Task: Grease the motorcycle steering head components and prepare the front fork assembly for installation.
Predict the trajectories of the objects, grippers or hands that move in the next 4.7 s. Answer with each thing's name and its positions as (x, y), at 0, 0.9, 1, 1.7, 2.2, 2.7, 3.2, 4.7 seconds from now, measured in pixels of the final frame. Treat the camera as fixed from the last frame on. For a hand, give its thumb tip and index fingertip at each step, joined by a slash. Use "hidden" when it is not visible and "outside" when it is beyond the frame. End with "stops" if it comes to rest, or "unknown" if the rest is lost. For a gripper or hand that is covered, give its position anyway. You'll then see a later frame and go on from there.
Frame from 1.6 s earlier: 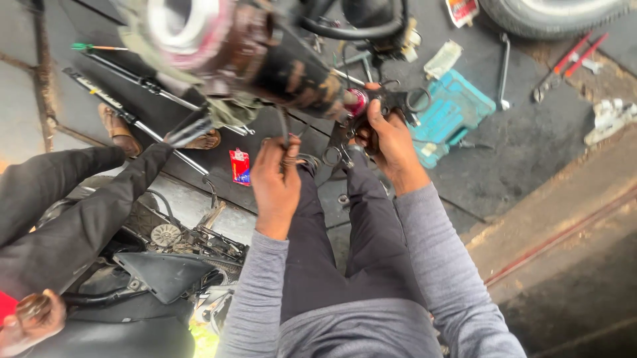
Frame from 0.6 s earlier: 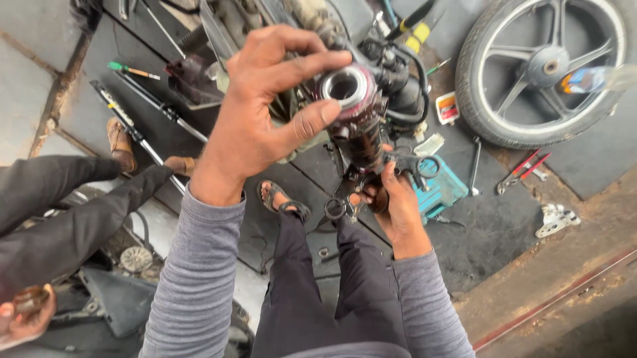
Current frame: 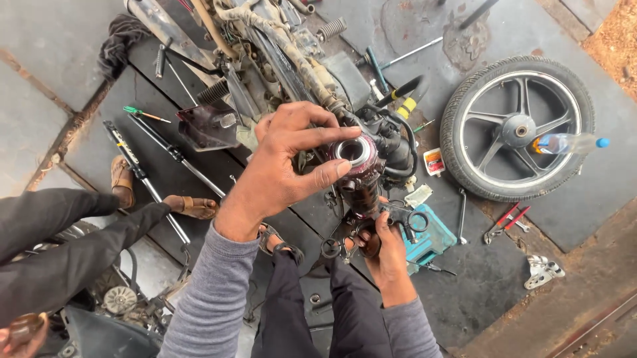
black lower triple clamp with steering stem: (370, 223) (403, 229) (404, 233) (391, 217) (395, 209) (373, 220) (362, 228) (364, 227)
left hand: (348, 174)/(353, 138) (341, 164)/(351, 124) (341, 161)/(352, 121) (342, 168)/(354, 122) (379, 166)/(369, 132) (334, 229)/(355, 223) (339, 212)/(358, 203) (350, 208)/(367, 199)
right hand: (386, 213)/(373, 206) (386, 219)/(377, 212) (389, 229)/(378, 223) (408, 209)/(383, 197) (418, 204)/(383, 190) (403, 209)/(375, 194) (452, 238)/(463, 212) (309, 170)/(300, 123)

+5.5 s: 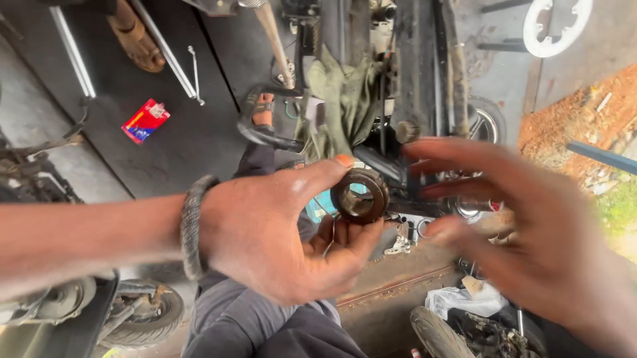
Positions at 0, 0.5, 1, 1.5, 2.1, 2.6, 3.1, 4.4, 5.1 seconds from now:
black lower triple clamp with steering stem: (410, 220) (405, 201) (378, 215) stops
round metal steering stem nut: (359, 196) (534, 187) (499, 201) (456, 191) (451, 185) (432, 179) (452, 193) (468, 189) (478, 193)
left hand: (342, 164)/(368, 203) (332, 197)/(385, 228) (365, 194)/(382, 196) (366, 194)/(380, 196) (373, 193)/(388, 200) (374, 200)/(389, 203) (376, 197)/(390, 197) (375, 192)/(387, 193) (376, 192)/(392, 196)
right hand: (430, 232)/(425, 147) (545, 216)/(546, 170) (481, 234)/(479, 189) (451, 215)/(474, 182) (448, 217)/(467, 174) (443, 217)/(447, 173) (446, 207)/(488, 214) (475, 178)/(515, 208) (494, 174)/(512, 226)

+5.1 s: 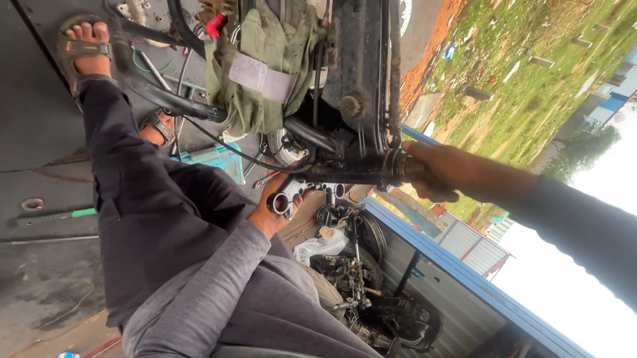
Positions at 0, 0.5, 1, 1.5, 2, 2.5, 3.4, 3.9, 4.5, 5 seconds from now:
black lower triple clamp with steering stem: (308, 186) (308, 185) (306, 189) (307, 185) (311, 186) (315, 187) (315, 187) (308, 172) (313, 190) (418, 231)
olive green rag: (264, 70) (264, 70) (264, 70) (264, 70) (264, 70) (249, 211) (421, 236) (379, 161) (366, 149) (369, 270)
left hand: (291, 166)/(304, 169) (293, 173)/(304, 166) (300, 176)/(306, 164) (294, 169)/(304, 166) (291, 163)/(305, 162) (219, 230)/(225, 215) (338, 280)/(340, 249) (280, 185)/(266, 178) (284, 194)/(267, 170) (393, 272)/(375, 254)
right hand: (410, 149)/(419, 186) (402, 186)/(418, 165) (408, 151)/(417, 181) (403, 179)/(406, 151) (375, 169)/(383, 138) (279, 318)/(285, 276) (432, 248)/(460, 234) (377, 177)/(396, 150) (390, 159)/(421, 147) (395, 323)/(395, 309)

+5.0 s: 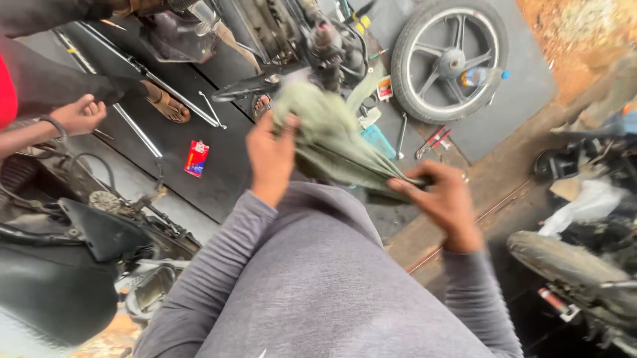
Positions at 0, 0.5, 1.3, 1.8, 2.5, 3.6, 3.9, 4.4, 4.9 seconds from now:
black lower triple clamp with steering stem: (329, 85) (337, 100) (342, 96) (340, 104) (334, 120) (331, 99) (338, 105) (319, 107) (337, 105)
olive green rag: (333, 139) (392, 129) (356, 48) (357, 31) (378, 146) (299, 26) (307, 18) (339, 51) (352, 76)
left hand: (301, 122)/(301, 118) (329, 117)/(318, 107) (322, 115)/(314, 118) (329, 107)/(319, 111) (362, 132)/(364, 132) (315, 123)/(308, 125) (319, 129)/(316, 138) (307, 125)/(308, 124) (306, 120)/(304, 114)
right hand: (394, 184)/(402, 174) (424, 127)/(428, 101) (349, 36)/(340, 24) (373, 64)/(372, 40) (361, 152)/(366, 126) (305, 33)/(318, 22) (306, 35)/(318, 27) (364, 35)/(375, 56) unknown

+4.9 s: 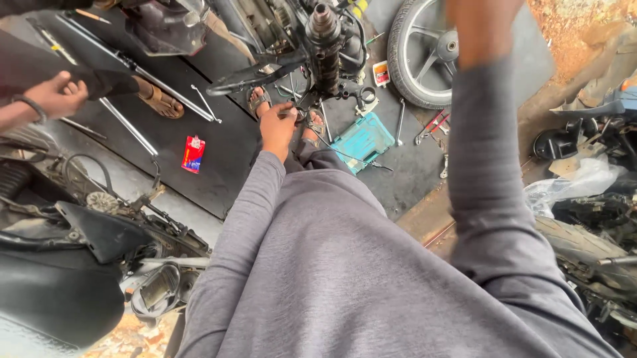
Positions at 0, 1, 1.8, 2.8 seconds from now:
olive green rag: (344, 65) (366, 97) (361, 91) (332, 119)
left hand: (299, 112)/(296, 106) (296, 91)/(291, 97) (276, 85)/(276, 74) (279, 89)/(283, 71)

